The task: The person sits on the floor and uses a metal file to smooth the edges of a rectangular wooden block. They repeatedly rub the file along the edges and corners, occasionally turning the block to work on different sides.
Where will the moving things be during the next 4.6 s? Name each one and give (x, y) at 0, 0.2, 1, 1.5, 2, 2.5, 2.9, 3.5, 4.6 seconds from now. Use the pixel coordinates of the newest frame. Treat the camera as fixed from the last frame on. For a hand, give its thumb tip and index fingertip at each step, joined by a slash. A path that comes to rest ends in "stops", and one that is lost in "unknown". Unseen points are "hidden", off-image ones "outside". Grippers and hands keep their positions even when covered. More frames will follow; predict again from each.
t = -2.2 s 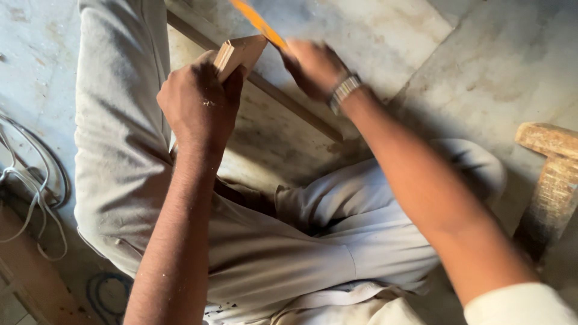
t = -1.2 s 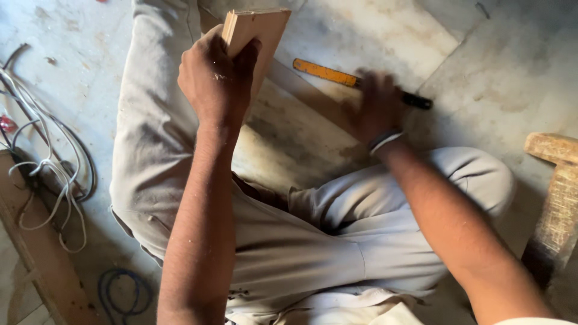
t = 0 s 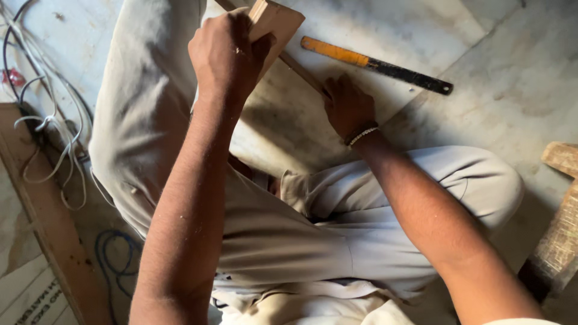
rectangular plywood block: (273, 32) (273, 32) (268, 33) (261, 20) (268, 23) (266, 44) (267, 50) (273, 31) (269, 32)
orange and black hacksaw blade: (376, 65) (376, 65) (376, 65) (376, 65) (376, 65) (399, 59) (343, 34) (326, 25) (309, 16)
left hand: (270, 35)/(253, 26) (270, 36)/(251, 26) (267, 36)/(250, 37) (262, 26)/(246, 31) (266, 28)/(249, 31) (265, 36)/(244, 40) (267, 43)/(259, 39) (271, 38)/(259, 38) (268, 38)/(249, 44)
right hand: (325, 97)/(328, 86) (327, 96)/(328, 83) (321, 95)/(326, 88) (322, 94)/(322, 89) (338, 73)/(351, 60) (388, 56)/(402, 49) (333, 45)/(340, 32) (319, 37)/(325, 35) (309, 28)/(311, 26)

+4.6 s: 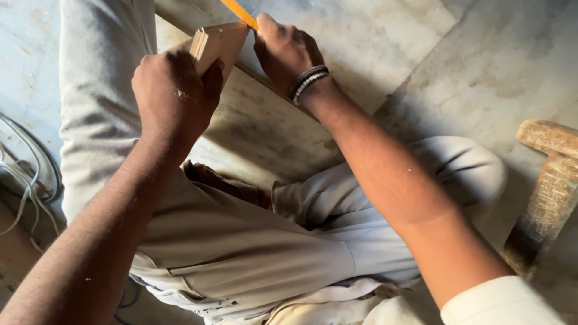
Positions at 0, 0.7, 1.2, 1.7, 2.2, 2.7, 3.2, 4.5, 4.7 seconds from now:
rectangular plywood block: (219, 54) (216, 49) (217, 55) (214, 48) (218, 51) (214, 50) (211, 53) (206, 53) (206, 54)
orange and black hacksaw blade: (262, 32) (287, 65) (279, 57) (289, 68) (282, 61) (278, 62) (277, 72) (252, 37) (284, 79)
left hand: (218, 60)/(200, 68) (213, 59)/(200, 56) (208, 62)/(200, 71) (209, 58)/(200, 58) (215, 63)/(204, 61) (212, 59)/(199, 62) (206, 59)/(194, 59) (207, 58)/(194, 53) (205, 59)/(193, 53)
right hand: (266, 43)/(267, 40) (289, 76)/(290, 70) (276, 64)/(278, 65) (287, 74)/(286, 69) (281, 72)/(282, 67) (276, 69)/(279, 64) (276, 81)/(281, 76) (256, 53)/(259, 45) (279, 84)/(282, 79)

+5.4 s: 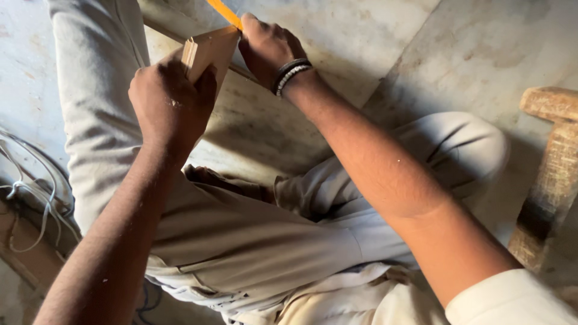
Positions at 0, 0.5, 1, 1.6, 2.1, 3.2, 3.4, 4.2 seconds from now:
rectangular plywood block: (210, 59) (211, 53) (211, 50) (215, 50) (214, 53) (218, 82) (224, 79) (243, 71)
orange and black hacksaw blade: (247, 32) (246, 24) (249, 29) (267, 43) (264, 38) (356, 31) stops
left hand: (211, 62)/(195, 63) (207, 60)/(196, 54) (212, 63)/(195, 55) (210, 58)/(198, 58) (216, 66)/(208, 68) (219, 72)/(201, 75) (222, 66)/(205, 62) (241, 65)/(225, 60)
right hand: (250, 41)/(253, 36) (258, 43)/(259, 43) (255, 42)/(264, 48) (272, 57)/(273, 58) (268, 51)/(270, 53) (301, 77)/(298, 62) (298, 82)/(292, 65) (296, 90)/(290, 75)

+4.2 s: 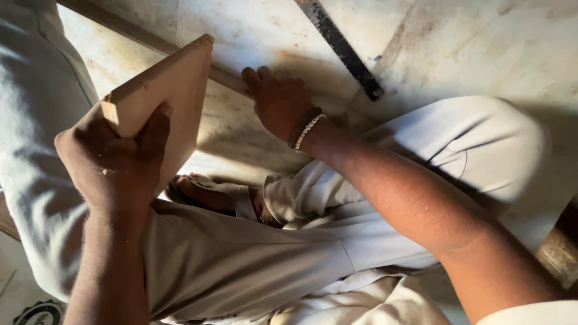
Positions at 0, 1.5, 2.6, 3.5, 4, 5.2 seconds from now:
rectangular plywood block: (167, 108) (166, 88) (162, 87) (163, 97) (162, 95) (160, 93)
orange and black hacksaw blade: (321, 20) (321, 20) (299, 33) (223, 54) (217, 50) (247, 86)
left hand: (162, 105)/(144, 99) (160, 97)/(142, 85) (160, 105)/(144, 90) (163, 108)/(147, 103) (162, 107)/(148, 103) (159, 104)/(145, 97)
right hand: (261, 96)/(251, 80) (255, 109)/(243, 88) (302, 45)/(311, 23) (229, 54)/(235, 62) (218, 56)/(229, 59) (248, 90)/(252, 86)

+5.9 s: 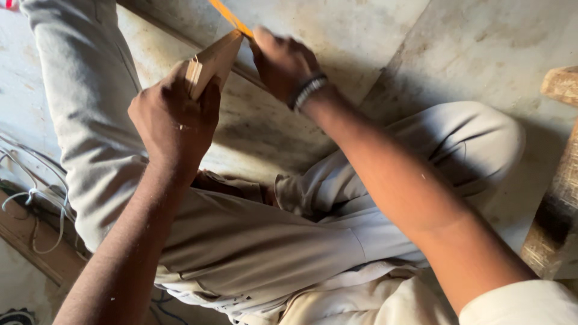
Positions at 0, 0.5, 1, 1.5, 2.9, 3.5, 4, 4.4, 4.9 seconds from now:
rectangular plywood block: (214, 65) (213, 66) (210, 62) (213, 60) (220, 43) (202, 39) (202, 40) (200, 39) (212, 41)
orange and black hacksaw blade: (256, 42) (249, 36) (247, 36) (250, 31) (296, 19) (307, 35) (313, 38) (305, 32) (313, 48)
left hand: (212, 74)/(199, 70) (210, 76)/(198, 72) (210, 73)/(196, 73) (212, 74)/(197, 71) (214, 61)/(215, 61) (202, 64)/(203, 64) (198, 65)/(202, 65) (199, 63)/(201, 62) (211, 59)/(208, 64)
right hand: (258, 52)/(263, 50) (251, 46)/(256, 46) (252, 46)/(254, 44) (254, 38)/(259, 46) (297, 34)/(294, 31) (304, 45)/(301, 42) (312, 52)/(303, 49) (307, 49)/(299, 45) (304, 47)/(292, 31)

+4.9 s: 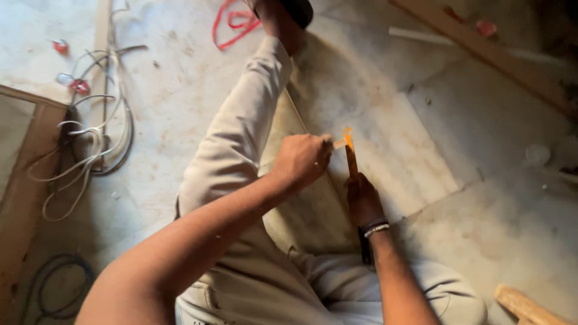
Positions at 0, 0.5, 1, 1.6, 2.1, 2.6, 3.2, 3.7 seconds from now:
orange and black hacksaw blade: (355, 183) (361, 191) (361, 188) (357, 159) (357, 156) (356, 156) (358, 175) (359, 182)
right hand: (351, 179)/(348, 167) (358, 185)/(354, 188) (356, 181)/(353, 183) (353, 163)/(352, 167) (351, 165)/(352, 165) (351, 168)/(349, 167) (353, 179)/(352, 172) (352, 184)/(352, 178)

